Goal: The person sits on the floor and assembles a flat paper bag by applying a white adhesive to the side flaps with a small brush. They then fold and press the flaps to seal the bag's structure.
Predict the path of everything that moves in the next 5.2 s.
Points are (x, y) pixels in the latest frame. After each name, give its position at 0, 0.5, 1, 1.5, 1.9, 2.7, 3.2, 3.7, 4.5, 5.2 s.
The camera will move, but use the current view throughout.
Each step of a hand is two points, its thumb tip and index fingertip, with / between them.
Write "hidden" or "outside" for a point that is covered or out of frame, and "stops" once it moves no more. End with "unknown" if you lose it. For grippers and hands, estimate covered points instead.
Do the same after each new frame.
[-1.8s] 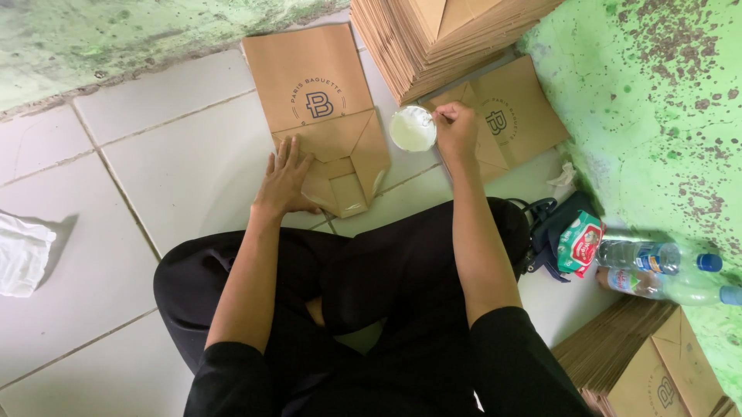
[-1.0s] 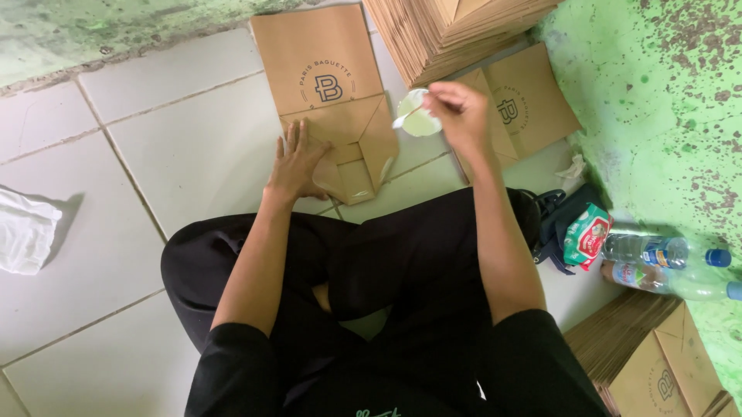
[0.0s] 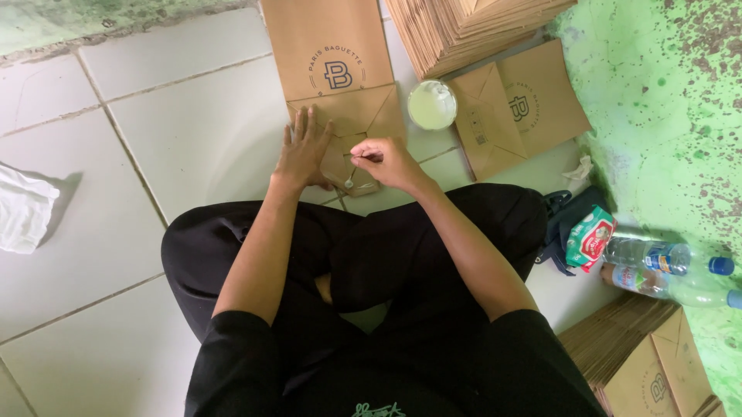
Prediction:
small glue brush: (352, 170) (348, 171) (353, 171) (374, 166) (393, 160) (390, 165) (389, 162) (374, 175) (439, 112) (441, 114)
left hand: (331, 192)/(332, 124) (330, 192)/(330, 121) (329, 192)/(330, 121) (330, 192)/(331, 121) (329, 192)/(334, 120) (329, 192)/(334, 120) (329, 193)/(334, 120) (329, 193)/(334, 113) (333, 191)/(330, 129) (329, 167)/(328, 133)
right hand: (355, 160)/(350, 154) (350, 162)/(345, 156) (355, 161)/(350, 155) (373, 156)/(369, 150) (395, 148)/(390, 145) (388, 155)/(385, 153) (390, 149)/(387, 145) (375, 162)/(371, 158) (453, 105)/(467, 92) (389, 154)/(376, 117)

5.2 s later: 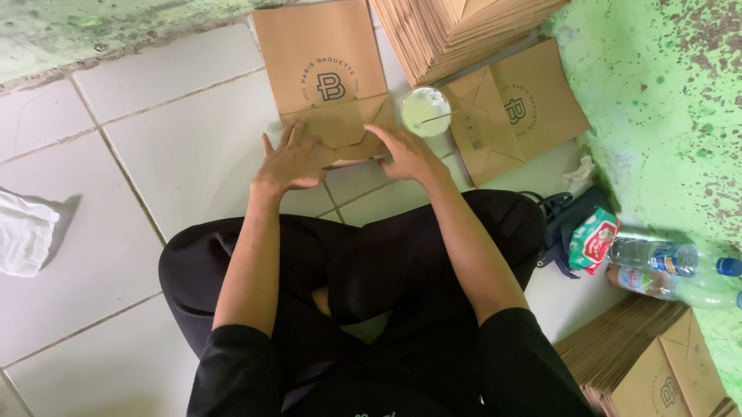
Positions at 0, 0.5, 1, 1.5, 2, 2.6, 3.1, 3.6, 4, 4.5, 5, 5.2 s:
left hand: (322, 176)/(320, 142) (323, 163)/(323, 142) (321, 168)/(322, 141) (302, 175)/(318, 129) (291, 172)/(316, 132) (321, 172)/(322, 135) (321, 162)/(317, 134) (315, 167)/(312, 137) (315, 165)/(312, 133) (329, 162)/(313, 129) (313, 165)/(307, 130) (299, 172)/(311, 129)
right hand: (381, 162)/(366, 125) (372, 147)/(368, 149) (343, 158)/(345, 150) (309, 167)/(320, 148) (311, 142)/(328, 131) (326, 126)/(326, 119) (332, 156)/(326, 137) (336, 152)/(332, 123) (342, 152)/(342, 127) (363, 164)/(359, 144) (396, 181)/(391, 170) (379, 179)/(363, 160)

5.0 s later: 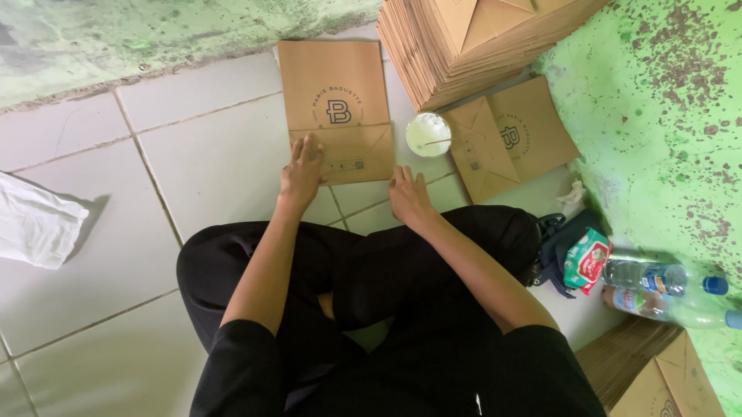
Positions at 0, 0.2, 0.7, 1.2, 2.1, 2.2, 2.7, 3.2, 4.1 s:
left hand: (327, 180)/(323, 148) (314, 185)/(327, 147) (325, 187)/(327, 153) (316, 189)/(330, 170) (327, 193)/(307, 146) (326, 192)/(308, 146) (318, 196)/(305, 145) (319, 200)/(332, 159) (335, 194)/(334, 171)
right hand: (402, 197)/(398, 187) (387, 193)/(373, 176) (393, 189)/(369, 167) (384, 182)/(380, 170) (338, 168)/(327, 156) (336, 171)/(326, 161) (341, 186)/(343, 174) (343, 187)/(334, 167) (358, 175)/(379, 152)

